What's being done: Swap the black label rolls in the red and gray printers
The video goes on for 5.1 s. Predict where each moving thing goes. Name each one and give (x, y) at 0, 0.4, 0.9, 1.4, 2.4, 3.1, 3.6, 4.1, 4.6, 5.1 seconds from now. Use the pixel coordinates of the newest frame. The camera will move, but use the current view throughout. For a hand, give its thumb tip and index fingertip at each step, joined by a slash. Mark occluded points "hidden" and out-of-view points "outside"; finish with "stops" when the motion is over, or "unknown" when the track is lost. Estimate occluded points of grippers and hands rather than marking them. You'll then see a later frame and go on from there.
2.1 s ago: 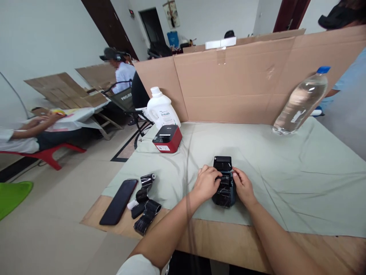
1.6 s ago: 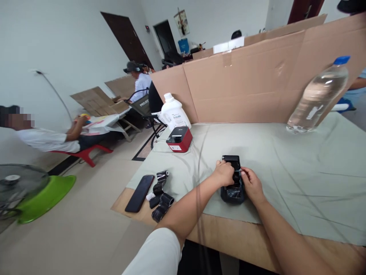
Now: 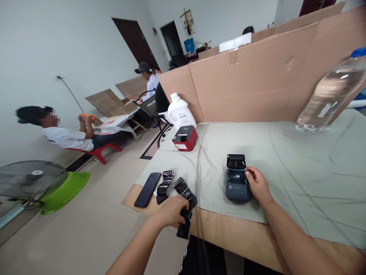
gray label printer: (238, 182) (238, 179) (238, 182) (238, 182) (237, 186) (238, 185) (237, 183) (232, 175) (282, 150) (325, 148)
black label roll: (185, 222) (239, 191) (239, 185) (239, 184) hidden hidden hidden hidden hidden hidden
left hand: (182, 223)/(188, 214) (239, 192)/(241, 182) (240, 179)/(239, 173) (238, 178)/(239, 172) (229, 174)/(229, 168) (234, 179)/(231, 165) (233, 178)/(231, 165) (225, 169)/(222, 161) (231, 171)/(229, 171) (233, 173)/(231, 173)
right hand: (247, 171)/(245, 168) (247, 171)/(245, 168) (247, 171)/(244, 168) (247, 170)/(245, 168) (242, 174)/(243, 169) (239, 177)/(243, 166) (238, 176)/(242, 167) (239, 175)/(239, 168) (295, 147)/(290, 148) (351, 150)/(347, 150)

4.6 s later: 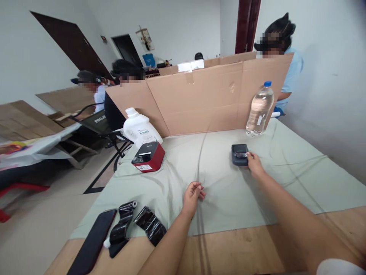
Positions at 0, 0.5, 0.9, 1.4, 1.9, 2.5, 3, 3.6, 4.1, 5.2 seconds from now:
gray label printer: (240, 154) (266, 148) stops
red and black label printer: (149, 157) (149, 157) (149, 157) (151, 156) (174, 161) (205, 187) (205, 187) (205, 188) stops
left hand: (201, 185)/(200, 185) (204, 186)/(202, 186) (210, 200)/(210, 198) (157, 157)/(145, 155) (180, 161)/(169, 159) (211, 204)/(201, 197) (184, 179)/(191, 170) (190, 197)/(190, 174) (191, 197)/(190, 176) (205, 186)/(207, 179)
right hand: (248, 150)/(245, 151) (279, 147)/(277, 147) (272, 180)/(274, 171) (271, 191)/(274, 181) (270, 189)/(273, 181) (270, 189)/(272, 181) (231, 193)/(228, 179) (209, 208)/(210, 194) (208, 210)/(208, 202) (227, 190)/(224, 183)

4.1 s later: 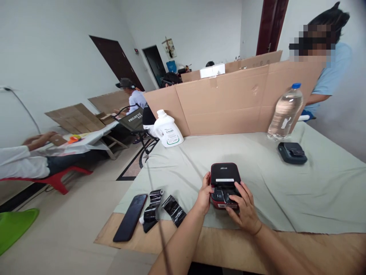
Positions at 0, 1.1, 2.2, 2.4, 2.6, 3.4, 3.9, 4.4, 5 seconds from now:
black label roll: (154, 202) (154, 202) (154, 202) (150, 212) (176, 231) (225, 186) (224, 185) (225, 186) hidden
black label roll: hidden (227, 182) (163, 190) (164, 181) stops
left hand: (213, 192)/(211, 172) (226, 184)/(227, 177) (150, 205)/(156, 195) (145, 208)/(152, 200) (163, 232)/(177, 220) (225, 185)/(225, 179) (228, 176)/(229, 177) (221, 165)/(220, 154) (220, 186)/(222, 179)
right hand: (229, 206)/(230, 198) (248, 189)/(245, 183) (245, 188)/(243, 182) (246, 188)/(243, 183) (246, 188)/(243, 183) (245, 188)/(242, 183) (245, 188)/(242, 184) (243, 195)/(242, 182) (233, 204)/(230, 200)

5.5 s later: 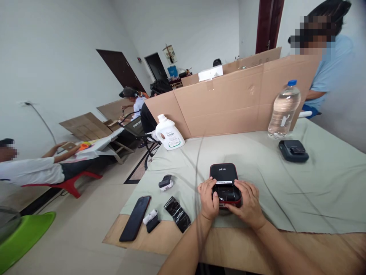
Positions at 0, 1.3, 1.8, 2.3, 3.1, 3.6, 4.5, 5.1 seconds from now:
gray label printer: (293, 150) (293, 150) (293, 150) (293, 150) (290, 148) (266, 160) (225, 186) (227, 187)
red and black label printer: (225, 186) (223, 187) (186, 154) (182, 154) (176, 153) stops
left hand: (215, 193)/(217, 182) (215, 196)/(209, 181) (178, 152)/(179, 154) unknown
right hand: (226, 203)/(235, 182) (239, 192)/(233, 184) (230, 198)/(226, 194) (230, 197)/(226, 195) (271, 154)/(279, 147) (265, 166)/(272, 155) (228, 187)/(235, 174) (230, 186)/(235, 173)

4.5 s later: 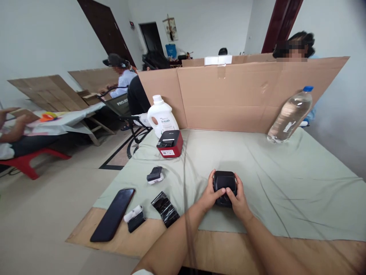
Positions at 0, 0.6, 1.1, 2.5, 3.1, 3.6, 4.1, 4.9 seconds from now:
gray label printer: (225, 187) (228, 187) (228, 187) (226, 191) (232, 194) stops
black label roll: (165, 209) (165, 209) (165, 209) (165, 209) (165, 209) (165, 209) (165, 209) (210, 235)
black label roll: hidden hidden hidden (225, 193) (229, 193) (230, 195) (149, 233) (157, 229)
left hand: (225, 189)/(215, 170) (217, 183)/(215, 171) (217, 183)/(216, 169) (215, 181)/(217, 178) (226, 187)/(227, 186) (225, 189)/(226, 180) (153, 221)/(158, 211) (204, 222)/(211, 209)
right hand: (228, 187)/(234, 174) (230, 187)/(234, 173) (235, 186)/(234, 172) (235, 182)/(230, 174) (241, 180)/(234, 176) (241, 180)/(233, 177) stops

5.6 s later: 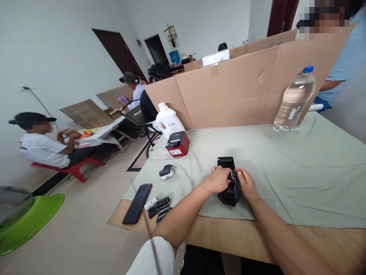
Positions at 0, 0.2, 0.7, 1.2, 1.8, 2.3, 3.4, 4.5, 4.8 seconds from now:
gray label printer: (229, 183) (229, 183) (228, 183) (228, 186) (227, 188) (224, 187) hidden (295, 146) (295, 146)
red and black label printer: (177, 144) (177, 144) (177, 144) (177, 144) (177, 144) (177, 144) (177, 144) (177, 144) (187, 145)
left hand: (229, 180)/(231, 175) (230, 181)/(231, 176) (221, 164)/(221, 158) (216, 174)/(215, 170) (221, 182)/(221, 171) (218, 179)/(218, 170) (219, 178)/(221, 178) (185, 143)/(174, 139) (192, 144)/(184, 140)
right hand: (238, 172)/(234, 170) (238, 172)/(234, 170) (238, 172)/(234, 170) (237, 173)/(234, 170) (229, 180)/(229, 170) (229, 179)/(230, 169) unknown

